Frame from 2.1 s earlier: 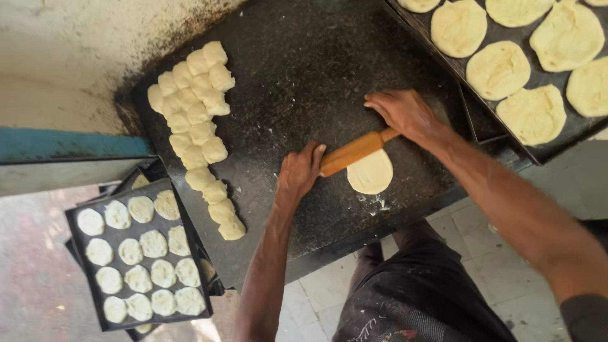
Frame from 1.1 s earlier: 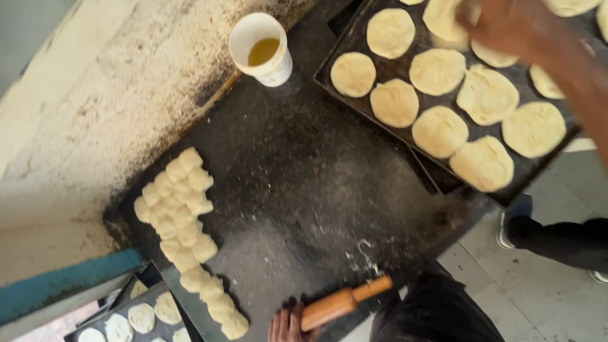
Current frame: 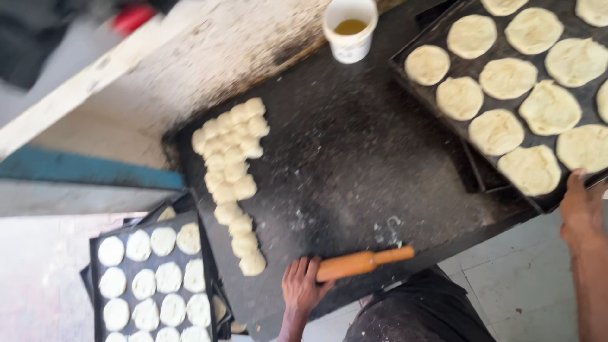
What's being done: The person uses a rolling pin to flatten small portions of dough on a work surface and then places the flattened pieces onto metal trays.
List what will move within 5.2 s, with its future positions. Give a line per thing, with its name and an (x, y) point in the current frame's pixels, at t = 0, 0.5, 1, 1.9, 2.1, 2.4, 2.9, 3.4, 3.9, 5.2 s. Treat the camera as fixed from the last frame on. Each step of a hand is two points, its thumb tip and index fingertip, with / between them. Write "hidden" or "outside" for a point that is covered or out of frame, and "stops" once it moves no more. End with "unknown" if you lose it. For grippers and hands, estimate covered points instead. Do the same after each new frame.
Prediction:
wooden rolling pin: (347, 265) (342, 248) (341, 224) (354, 216) (356, 215) (360, 212) (357, 232) (355, 244) (353, 257) (364, 201)
dark metal tray of dough rounds: (537, 66) (542, 106) (544, 51) (329, 207) (234, 292) (143, 324) (143, 287) stops
pale dough piece: (533, 30) (533, 30) (533, 30) (317, 161) (203, 263) (115, 325) (120, 292) stops
pale dough piece: (252, 263) (252, 263) (252, 263) (252, 263) (252, 263) (252, 263) (252, 263) (247, 263) (373, 148) (374, 220)
left hand: (332, 279)/(317, 260) (393, 238)/(371, 207) (464, 108)/(429, 113) (265, 280)/(242, 266) outside outside (266, 296)/(246, 287) (342, 270)/(330, 250) (341, 266)/(327, 240) (345, 205)/(339, 204)
right hand: (572, 171)/(598, 173) (379, 256)/(377, 219) (362, 230)/(363, 206) (376, 231)/(381, 207) (379, 218)/(386, 199) (377, 223)/(384, 203) (369, 238)/(370, 214) (259, 263)/(243, 261) (359, 148)/(358, 141) (392, 173)/(387, 166)

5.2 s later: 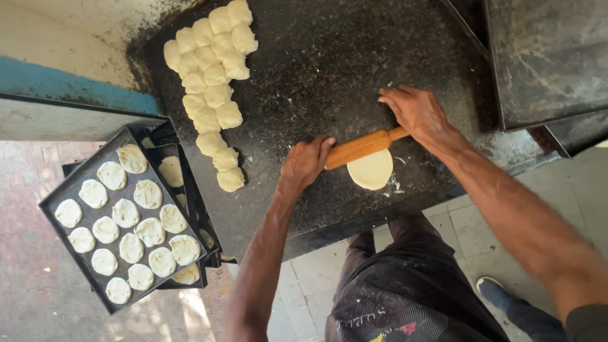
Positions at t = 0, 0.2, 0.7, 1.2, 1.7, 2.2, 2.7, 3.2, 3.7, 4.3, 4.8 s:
wooden rolling pin: (357, 149) (361, 180) (329, 215) (327, 216) (328, 205) (325, 210) (322, 223) (365, 179) (376, 178) (324, 225) (331, 219)
pale dough piece: (371, 168) (371, 168) (391, 179) outside outside outside stops
pale dough piece: (237, 68) (237, 68) (237, 68) (237, 68) (232, 52) (353, 102) (360, 166) (371, 159) (370, 153) (455, 99) outside
left hand: (337, 151)/(331, 150) (348, 192)/(333, 176) (315, 220)/(306, 198) (313, 220)/(296, 199) (309, 213)/(294, 196) (308, 223)/(294, 204) (311, 236)/(296, 219) (348, 189)/(333, 175) (366, 201)/(347, 181) (312, 230)/(297, 210) (318, 223)/(300, 204)
right hand: (391, 120)/(387, 112) (386, 138)/(383, 123) (397, 167)/(393, 160) outside (241, 65)/(220, 48) (344, 98)/(336, 84) (366, 180)/(361, 160) (392, 149)/(388, 139) (381, 149)/(377, 133) (468, 89)/(462, 74) outside

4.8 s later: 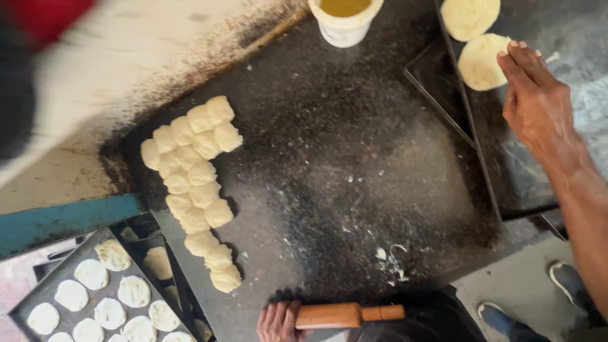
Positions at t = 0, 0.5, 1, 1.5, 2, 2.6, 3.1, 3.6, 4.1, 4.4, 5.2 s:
wooden rolling pin: (329, 315) (326, 304) (325, 309) (327, 324) (353, 283) (351, 284) (309, 315) (316, 316) (309, 307) (307, 312) (328, 338)
pale dough piece: (485, 62) (479, 68) (473, 74) stops
pale dough piece: (227, 137) (216, 115) (349, 185) (349, 265) (354, 264) (350, 253) (451, 264) (489, 114) hidden hidden (487, 110)
pale dough piece: (219, 110) (219, 110) (219, 110) (219, 110) (219, 110) (219, 110) (219, 110) (219, 110) (210, 99) (319, 171) (353, 263)
left hand: (315, 323)/(295, 299) (306, 313)/(289, 292) (309, 319)/(293, 302) (316, 339)/(298, 322) (338, 300)/(321, 281) (342, 304)/(324, 281) (296, 322)/(281, 304) (305, 323)/(287, 301) (291, 317)/(275, 300) (293, 323)/(277, 304) outside/(298, 327)
right hand: (517, 79)/(506, 59) (218, 131)/(197, 115) (329, 195)/(333, 183) (351, 286)/(347, 257) (381, 256)/(376, 246) (356, 248)/(349, 237) (451, 256)/(444, 233) (515, 136)/(502, 114) (214, 112)/(191, 101) (310, 188)/(286, 166) (350, 293)/(346, 253)

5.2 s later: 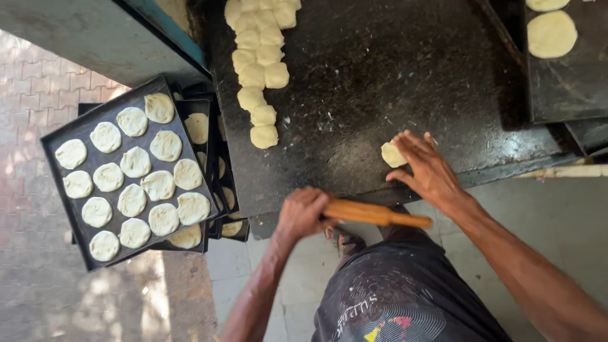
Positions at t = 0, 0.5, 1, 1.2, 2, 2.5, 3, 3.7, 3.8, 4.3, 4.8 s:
wooden rolling pin: (358, 212) (404, 148) (397, 178) (366, 200) (352, 197) (352, 197) (354, 195) (357, 199) (358, 198) (359, 188) (355, 188)
pale dough piece: (394, 153) (407, 149) (400, 149) (401, 157) (574, 65) (558, 74) (566, 77) (572, 71) stops
pale dough piece: (264, 136) (264, 136) (264, 136) (264, 136) (264, 136) (264, 136) (264, 136) (264, 136) (264, 136) (268, 122) (414, 81)
left hand: (343, 219)/(331, 198) (382, 149)/(367, 141) (380, 190)/(373, 164) (347, 201)/(346, 177) (341, 198)/(330, 177) (342, 198)/(330, 175) (340, 201)/(331, 175) (338, 203)/(332, 177) (338, 206)/(332, 179) (336, 197)/(329, 174) (334, 195)/(326, 173)
right hand: (385, 181)/(391, 140) (432, 116)/(429, 108) (405, 142)/(402, 127) (413, 163)/(411, 153) (555, 94)/(570, 63) (575, 23)/(576, 23) (576, 49)/(579, 43) (578, 73)/(562, 51) (510, 72)/(505, 63) (276, 136)/(261, 127) (398, 81)/(397, 78)

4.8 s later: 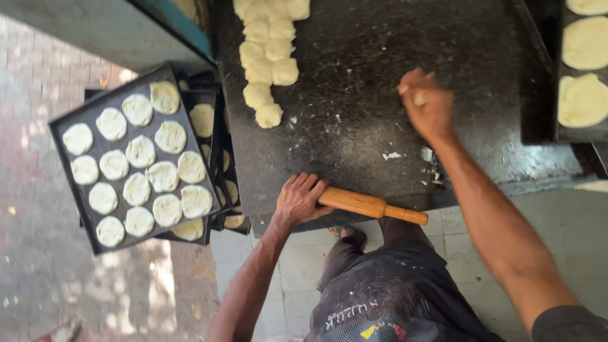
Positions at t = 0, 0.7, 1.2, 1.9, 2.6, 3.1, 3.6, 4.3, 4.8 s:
wooden rolling pin: (352, 202) (402, 236) (399, 129) (367, 192) (360, 205) (354, 195) (356, 199) (405, 166) (423, 166)
pale dough piece: (420, 98) (402, 164) (408, 151) (447, 191) outside stops
pale dough piece: (269, 115) (269, 115) (269, 115) (269, 115) (269, 115) (286, 94) (394, 149) (415, 148) (419, 141)
left hand: (331, 207)/(324, 185) (373, 237)/(370, 212) (382, 127)/(372, 129) (349, 199)/(346, 175) (342, 208)/(334, 183) (333, 200)/(323, 179) (338, 205)/(328, 185) (392, 181)/(381, 158) (411, 185)/(390, 166)
right hand: (403, 97)/(403, 93) (392, 199)/(399, 167) (431, 103)/(424, 88) (470, 186)/(466, 169) (555, 108)/(553, 105) (309, 109)/(290, 99) (391, 147)/(394, 132) (433, 156)/(432, 144) (437, 132)/(438, 119)

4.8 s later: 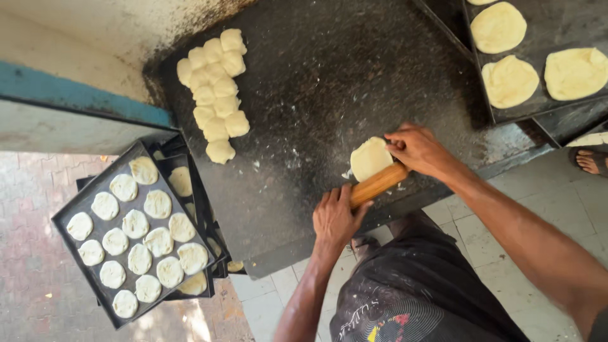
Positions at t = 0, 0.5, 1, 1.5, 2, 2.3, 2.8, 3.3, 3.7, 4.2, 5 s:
wooden rolling pin: (378, 183) (322, 228) (322, 231) (337, 216) (330, 213) (326, 218) (327, 228) (370, 173) (372, 177) (329, 212) (338, 229)
pale dough piece: (371, 159) (387, 195) (555, 22) hidden hidden hidden (552, 28) (552, 28) (552, 28) (552, 28) hidden
pale dough piece: (237, 123) (237, 123) (237, 123) (237, 123) (284, 86) (352, 101) (362, 175) (373, 155) (373, 155) (407, 179) outside
left hand: (369, 204)/(348, 189) (308, 234)/(299, 214) (312, 226)/(296, 208) (319, 229)/(308, 205) (311, 222)/(297, 203) (311, 228)/(296, 212) (316, 239)/(302, 220) (353, 179)/(338, 167) (363, 188)/(345, 172) (317, 219)/(307, 199) (320, 229)/(307, 210)
right hand: (383, 149)/(382, 136) (400, 183)/(395, 172) (561, 53)/(562, 23) (430, 58)/(441, 24) (295, 102)/(277, 86) (340, 107)/(337, 95) (366, 189)/(362, 164) (398, 143)/(393, 132) (388, 140)/(382, 129) (414, 167)/(414, 156) (485, 22)/(489, 8)

